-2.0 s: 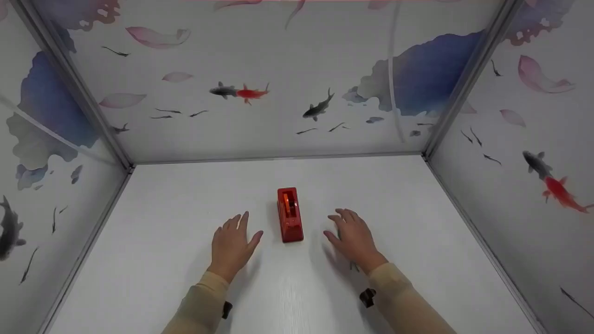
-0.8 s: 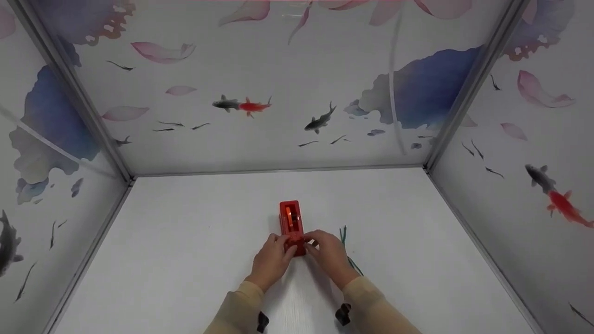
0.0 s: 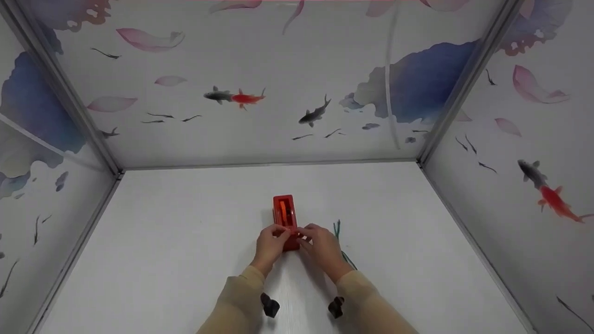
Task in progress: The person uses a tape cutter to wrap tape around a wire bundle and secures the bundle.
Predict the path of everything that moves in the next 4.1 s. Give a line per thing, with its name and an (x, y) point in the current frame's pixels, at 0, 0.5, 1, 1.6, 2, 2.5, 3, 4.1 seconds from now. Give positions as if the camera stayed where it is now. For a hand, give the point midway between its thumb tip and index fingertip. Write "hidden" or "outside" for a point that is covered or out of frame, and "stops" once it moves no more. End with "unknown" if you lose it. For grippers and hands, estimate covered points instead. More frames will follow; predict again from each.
clear tape strip: (289, 229) (291, 231) (290, 230) (288, 234) (286, 239) (287, 244) stops
left hand: (294, 231) (294, 230) (294, 232) (293, 240) (292, 245) (294, 253) (295, 258) (292, 259)
right hand: (300, 237) (301, 237) (300, 237) (300, 237) (299, 237) (299, 238) (299, 238) (325, 237)

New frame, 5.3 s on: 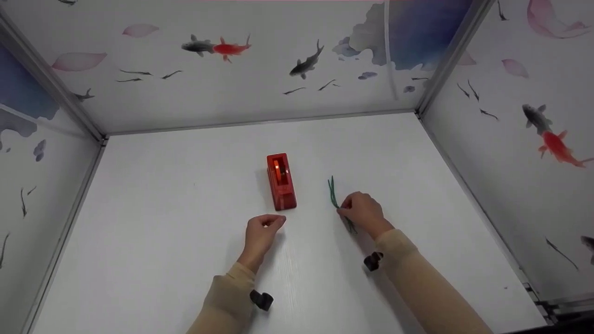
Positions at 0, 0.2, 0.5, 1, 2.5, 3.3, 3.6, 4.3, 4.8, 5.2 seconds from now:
green wire bundle: (339, 209) (339, 208) (339, 207) (340, 206) (334, 214) (298, 219) (288, 216) (280, 212) stops
right hand: (345, 212) (346, 211) (347, 212) (347, 211) (343, 219) (311, 220) (302, 218) (294, 215) stops

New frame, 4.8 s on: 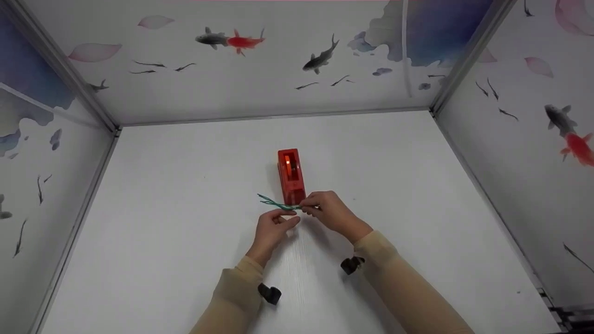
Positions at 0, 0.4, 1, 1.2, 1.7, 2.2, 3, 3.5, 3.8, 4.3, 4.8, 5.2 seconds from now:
left hand: (301, 216) (290, 215) (293, 208) stops

